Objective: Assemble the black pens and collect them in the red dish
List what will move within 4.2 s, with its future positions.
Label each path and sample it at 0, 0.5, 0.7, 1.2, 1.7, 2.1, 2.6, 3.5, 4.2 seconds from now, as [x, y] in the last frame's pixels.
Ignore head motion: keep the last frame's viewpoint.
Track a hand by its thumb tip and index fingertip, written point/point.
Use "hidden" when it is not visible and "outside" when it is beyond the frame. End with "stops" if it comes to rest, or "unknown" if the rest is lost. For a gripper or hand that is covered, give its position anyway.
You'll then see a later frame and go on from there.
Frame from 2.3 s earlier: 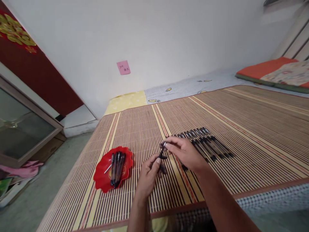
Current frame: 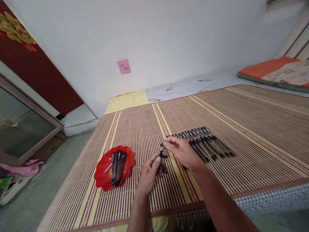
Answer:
black pen barrel: [159, 160] [158, 159] [149, 158] [149, 159] [152, 159] [153, 157] [154, 157] [124, 158] [114, 168]
clear and black pen cap: [168, 140] [168, 140] [168, 140] [163, 146] [165, 155] [166, 140] [159, 147] [126, 146] [115, 157]
left hand: [162, 157]/[167, 158] [161, 156]/[164, 155] [152, 152]/[153, 152] [151, 153]/[154, 153] [154, 153]/[156, 153] [159, 156]/[159, 153] [162, 159]/[159, 152] [128, 156]/[126, 153] [134, 164]/[131, 162]
right hand: [163, 144]/[162, 147] [165, 142]/[161, 144] [177, 141]/[171, 135] [166, 152]/[164, 154] [168, 157]/[165, 154] [166, 141]/[165, 137] [160, 148]/[159, 143] [161, 147]/[161, 146] [176, 137]/[175, 137]

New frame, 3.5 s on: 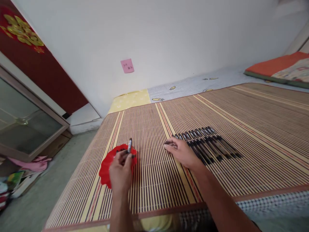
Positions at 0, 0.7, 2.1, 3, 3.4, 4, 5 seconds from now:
black pen barrel: [127, 157] [118, 166] [122, 170] stops
clear and black pen cap: [130, 144] [119, 155] [122, 158] stops
black pen barrel: [187, 160] [187, 160] [187, 160] [171, 161] [167, 160] [157, 154] [156, 154]
pen refill with silver tip: hidden hidden hidden hidden hidden [176, 151] [164, 146]
left hand: [132, 154]/[129, 152] [137, 162]/[135, 161] [159, 159]/[159, 159] [173, 168]/[174, 166] [165, 166]/[166, 158] [163, 155]/[160, 157] [166, 155]/[163, 154]
right hand: [164, 146]/[164, 145] [179, 136]/[179, 136] [183, 156]/[184, 159] [179, 148]/[175, 149] [180, 150]/[181, 151] [179, 156]/[179, 155] [163, 145]/[163, 147]

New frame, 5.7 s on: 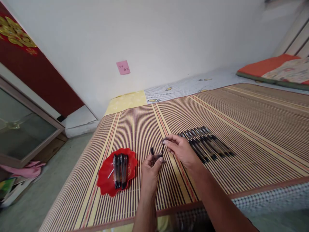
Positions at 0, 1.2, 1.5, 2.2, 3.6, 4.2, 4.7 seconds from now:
black pen barrel: [153, 156] [157, 158] [160, 159] [161, 160] [163, 163] stops
pen refill with silver tip: [163, 149] [175, 137] [177, 135] [177, 138] [165, 148] stops
left hand: [163, 157]/[161, 156] [158, 154]/[161, 150] [162, 156]/[165, 153] [164, 157]/[167, 152] [164, 156]/[169, 158] stops
right hand: [163, 141]/[163, 142] [187, 127]/[187, 127] [189, 125]/[190, 126] [187, 127]/[187, 127] [168, 144]/[162, 143] [167, 141]/[166, 146] [167, 144]/[165, 145]

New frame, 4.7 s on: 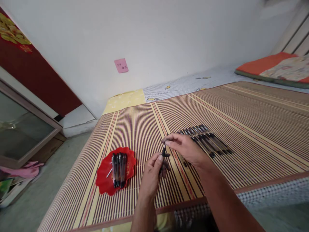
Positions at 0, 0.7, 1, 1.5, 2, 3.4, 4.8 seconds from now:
black pen barrel: [162, 161] [162, 161] [163, 161] [163, 160] [163, 160] [150, 158] [158, 155]
pen refill with silver tip: [165, 146] [165, 147] [166, 146] [166, 146] [166, 146] [149, 141] hidden
left hand: [163, 155]/[168, 156] [163, 155]/[168, 156] [164, 156]/[168, 156] [167, 157]/[169, 156] [166, 156]/[169, 155] [152, 152]/[151, 152] [162, 155]/[161, 155]
right hand: [165, 143]/[163, 143] [165, 145]/[164, 144] [165, 142]/[164, 144] [165, 142]/[165, 145] [166, 142]/[164, 144] [172, 145]/[168, 140] [165, 138]/[165, 137]

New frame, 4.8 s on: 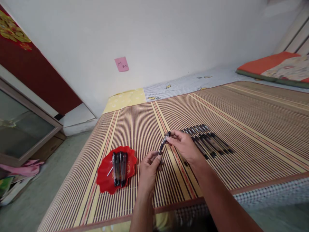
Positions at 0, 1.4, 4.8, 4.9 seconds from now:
black pen barrel: [158, 155] [113, 169] [114, 172] [114, 172]
clear and black pen cap: [166, 138] [114, 158] stops
left hand: [163, 155]/[161, 154] [119, 164]/[118, 166] [126, 191]/[125, 211] [134, 159]/[131, 178]
right hand: [166, 138]/[166, 137] [163, 145]/[161, 145] [271, 207]/[258, 197] [234, 178]/[223, 172]

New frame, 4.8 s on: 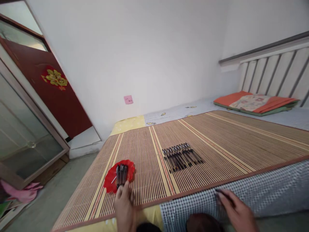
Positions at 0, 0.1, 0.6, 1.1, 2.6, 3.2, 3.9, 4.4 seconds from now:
black pen barrel: [168, 166] [168, 166] [168, 166] [162, 166] hidden [152, 160] [154, 160] [159, 162]
pen refill with silver tip: hidden hidden hidden hidden [164, 164] [158, 157] [158, 156] [169, 145]
left hand: [128, 180]/[126, 194] [134, 160]/[131, 173] [148, 160]/[149, 170] [152, 160]/[153, 167] unknown
right hand: [221, 196]/[218, 194] [194, 174]/[192, 174] [169, 167]/[170, 167] [166, 169]/[167, 173] [167, 167]/[167, 169] [159, 156]/[159, 159] [158, 151]/[157, 154] [174, 139]/[173, 140]

